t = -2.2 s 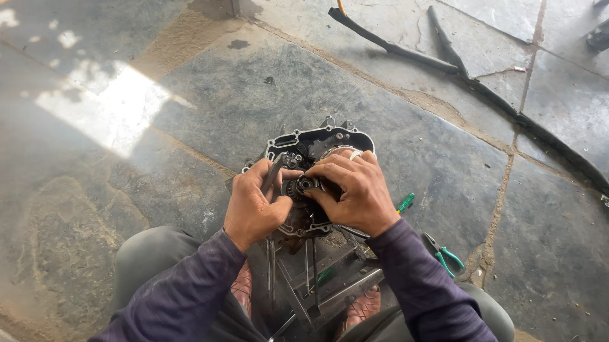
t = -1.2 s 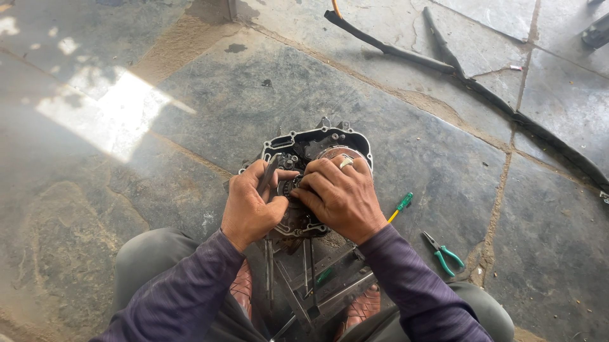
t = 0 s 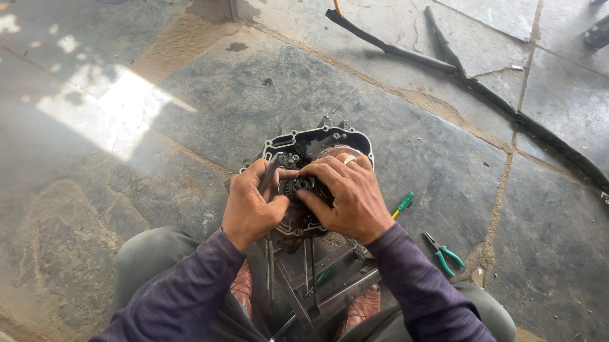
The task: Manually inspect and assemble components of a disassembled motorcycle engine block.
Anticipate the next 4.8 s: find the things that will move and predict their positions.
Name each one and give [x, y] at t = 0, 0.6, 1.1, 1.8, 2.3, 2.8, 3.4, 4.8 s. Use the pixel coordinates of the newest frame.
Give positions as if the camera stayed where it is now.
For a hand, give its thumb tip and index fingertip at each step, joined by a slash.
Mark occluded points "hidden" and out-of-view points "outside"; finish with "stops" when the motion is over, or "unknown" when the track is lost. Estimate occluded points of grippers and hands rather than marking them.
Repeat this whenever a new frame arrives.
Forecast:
dark metal punch: [269, 174] [269, 175] [270, 174] [269, 174] [269, 175] [269, 174] [268, 176] [273, 150]
left hand: [278, 197]/[271, 190] [278, 198]/[271, 191] [278, 199]/[274, 191] [279, 197]/[275, 190] [278, 198]/[274, 191] [278, 197]/[279, 189] [277, 197]/[270, 191] [290, 170]/[281, 168]
right hand: [300, 194]/[303, 173] [313, 192]/[305, 171] [317, 195]/[307, 173] [311, 196]/[307, 176] [320, 196]/[307, 176] [317, 195]/[307, 181] [301, 200]/[306, 182] [313, 197]/[307, 192]

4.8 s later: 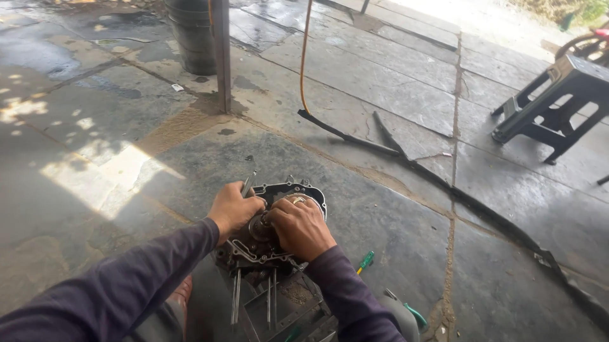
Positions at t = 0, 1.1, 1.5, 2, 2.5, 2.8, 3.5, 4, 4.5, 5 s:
round slotted lock nut: [267, 219] [257, 214] stops
left hand: [260, 204]/[253, 202] [250, 222]/[245, 206] [249, 223]/[244, 207] [250, 221]/[246, 207] [246, 220]/[243, 209] [242, 216]/[243, 207] [240, 213]/[243, 204] stops
right hand: [276, 222]/[271, 218] [258, 222]/[260, 210] [255, 225]/[261, 212] [254, 223]/[261, 214] [252, 226]/[260, 218] [255, 225]/[260, 214] [255, 225]/[259, 208] [256, 224]/[259, 215] stops

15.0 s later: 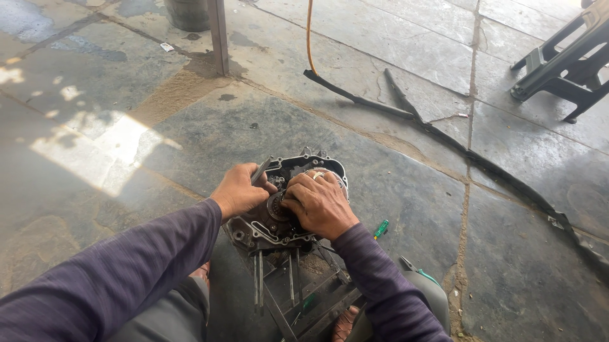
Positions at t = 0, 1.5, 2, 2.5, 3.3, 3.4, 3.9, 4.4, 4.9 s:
right hand: [283, 204]/[291, 199] [294, 205]/[289, 189] [285, 209]/[289, 189] [288, 205]/[289, 197] [288, 205]/[289, 200] [295, 205]/[291, 199] [289, 209]/[289, 196] [286, 205]/[291, 196] [297, 205]/[291, 199]

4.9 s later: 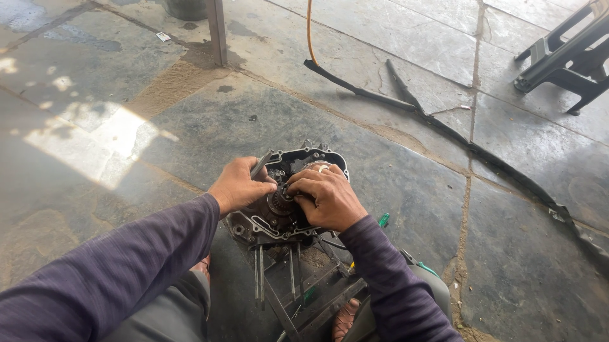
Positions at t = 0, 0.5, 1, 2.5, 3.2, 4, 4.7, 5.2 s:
dark metal punch: [259, 165] [260, 165] [260, 166] [258, 164] [274, 170] [282, 175] stops
left hand: [271, 186]/[265, 180] [272, 186]/[265, 180] [272, 186]/[265, 180] [274, 192]/[273, 185] [278, 196]/[269, 182] [293, 196]/[278, 184] [293, 195]/[280, 180] [286, 193]/[275, 184]
right hand: [298, 200]/[291, 195] [292, 200]/[292, 192] [287, 199]/[293, 192] [309, 209]/[306, 191] [299, 216]/[294, 193] [302, 213]/[296, 191] stops

